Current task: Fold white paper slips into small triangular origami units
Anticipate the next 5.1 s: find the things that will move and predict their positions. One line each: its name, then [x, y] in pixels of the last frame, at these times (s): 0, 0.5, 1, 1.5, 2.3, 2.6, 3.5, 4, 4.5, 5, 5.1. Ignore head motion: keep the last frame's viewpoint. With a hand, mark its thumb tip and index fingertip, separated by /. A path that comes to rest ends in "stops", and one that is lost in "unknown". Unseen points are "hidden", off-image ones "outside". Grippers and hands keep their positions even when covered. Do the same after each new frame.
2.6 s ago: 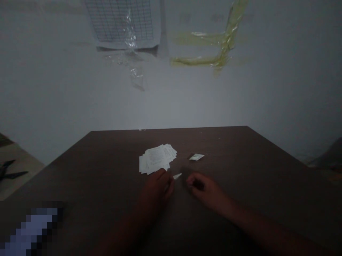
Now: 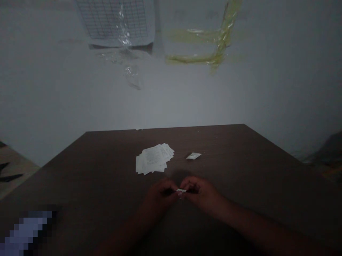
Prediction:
folded white paper origami unit: [181, 191] [182, 198] [182, 210] [180, 204] [181, 183] [183, 186] [180, 189] [187, 166] [196, 162] stops
left hand: [180, 194]/[177, 199] [176, 196]/[181, 204] [180, 204]/[186, 205] [179, 199]/[177, 207] [169, 181]/[168, 189] [174, 190]/[176, 188] [174, 193]/[180, 192] [163, 179]/[166, 173] [154, 174]/[155, 164] [152, 172]/[156, 168] [154, 174]/[157, 170]
right hand: [175, 197]/[179, 195] [177, 197]/[183, 204] [181, 211]/[187, 226] [177, 203]/[182, 210] [184, 180]/[188, 186] [182, 183]/[187, 187] [182, 185]/[183, 189] [193, 173]/[189, 174] [187, 185]/[190, 191] [184, 192]/[187, 198] [184, 193]/[185, 197]

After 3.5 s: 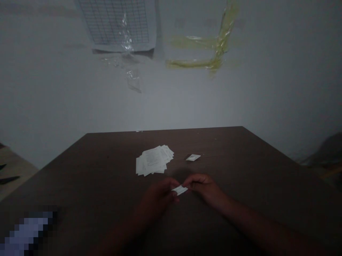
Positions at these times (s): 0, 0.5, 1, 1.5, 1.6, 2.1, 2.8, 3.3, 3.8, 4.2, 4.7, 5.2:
folded white paper origami unit: [180, 190] [187, 167] [196, 163] stops
pile of white paper slips: [154, 160] [154, 160] [154, 159] [157, 162] [157, 162] [159, 165] [155, 164] [154, 163] [154, 160] stops
white printed paper slip: hidden hidden hidden hidden hidden hidden [168, 173] [172, 178] [174, 191] [174, 193] [176, 185] [176, 188]
left hand: [174, 194]/[180, 193] [163, 180]/[166, 174] [155, 175]/[155, 165] [153, 173]/[156, 170] [154, 176]/[157, 171] [155, 181]/[160, 174] [165, 178]/[168, 183] [161, 189]/[168, 180] [154, 176]/[160, 169] [158, 184]/[168, 180] [165, 193]/[172, 187] [169, 198]/[178, 186]
right hand: [182, 186]/[183, 190] [193, 175]/[189, 176] [187, 186]/[190, 192] [184, 194]/[187, 199] [184, 194]/[185, 198] [176, 218]/[166, 195] [170, 208]/[164, 187] [187, 190]/[183, 193] [191, 201]/[188, 205] [193, 195]/[187, 200] [189, 185]/[183, 182] [183, 199]/[175, 196]

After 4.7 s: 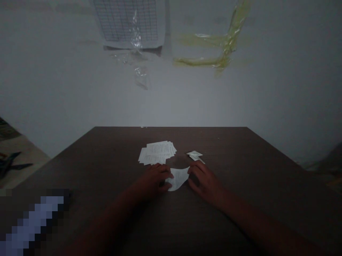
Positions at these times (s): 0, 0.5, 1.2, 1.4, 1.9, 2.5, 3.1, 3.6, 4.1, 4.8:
white printed paper slip: [177, 178] [177, 181] [178, 183] [178, 183] [181, 182] [181, 182] [181, 180] [178, 183] [175, 183] [174, 190]
left hand: [166, 185]/[173, 180] [170, 191]/[179, 179] [171, 191]/[178, 180] [170, 190]/[177, 180] [166, 186]/[179, 180] [167, 194]/[183, 187] [175, 193]/[178, 183] [173, 191]/[181, 185] unknown
right hand: [190, 179]/[184, 176] [184, 191]/[176, 188] [178, 201]/[171, 182] [179, 202]/[171, 177] [192, 176]/[185, 158] [189, 177]/[190, 166] [193, 171]/[193, 165] [185, 177]/[185, 179] [182, 195]/[170, 189] [178, 200]/[170, 192]

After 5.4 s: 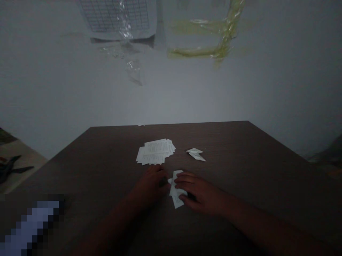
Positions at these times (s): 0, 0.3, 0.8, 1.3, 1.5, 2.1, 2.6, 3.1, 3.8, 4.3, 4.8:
right hand: [178, 198]/[171, 192] [179, 201]/[171, 193] [180, 204]/[171, 195] [181, 204]/[171, 196] [181, 205]/[170, 196] [179, 205]/[170, 197] [179, 204]/[168, 198] [182, 181]/[177, 185] [186, 192]/[178, 181] [187, 201]/[177, 181] [184, 198]/[176, 182]

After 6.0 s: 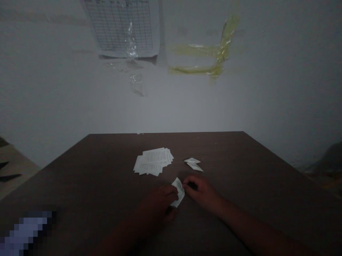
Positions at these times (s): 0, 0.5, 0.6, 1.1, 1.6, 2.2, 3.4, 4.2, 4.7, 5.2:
left hand: [170, 211]/[180, 203] [166, 198]/[175, 197] [166, 198]/[171, 196] [165, 197]/[170, 197] [165, 198]/[169, 202] [164, 194]/[170, 194] [164, 194]/[170, 196] [167, 196]/[174, 190] stops
right hand: [182, 186]/[183, 189] [180, 199]/[173, 197] [179, 201]/[172, 199] [179, 204]/[173, 198] [178, 205]/[172, 196] [179, 206]/[173, 199] [178, 205]/[172, 199] [179, 188]/[175, 190] [180, 200]/[175, 189] [179, 201]/[175, 189]

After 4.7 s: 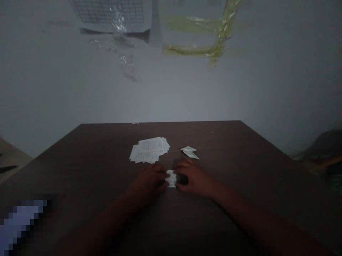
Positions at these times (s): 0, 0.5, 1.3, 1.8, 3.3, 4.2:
left hand: [163, 184]/[170, 179] [163, 185]/[170, 180] [167, 190]/[172, 183] [163, 183]/[169, 183] [167, 187]/[170, 184] [168, 184]/[170, 182]
right hand: [176, 187]/[171, 177] [175, 188]/[172, 177] [178, 172]/[175, 174] [174, 185]/[170, 178] [177, 181]/[173, 182] [177, 185]/[172, 183]

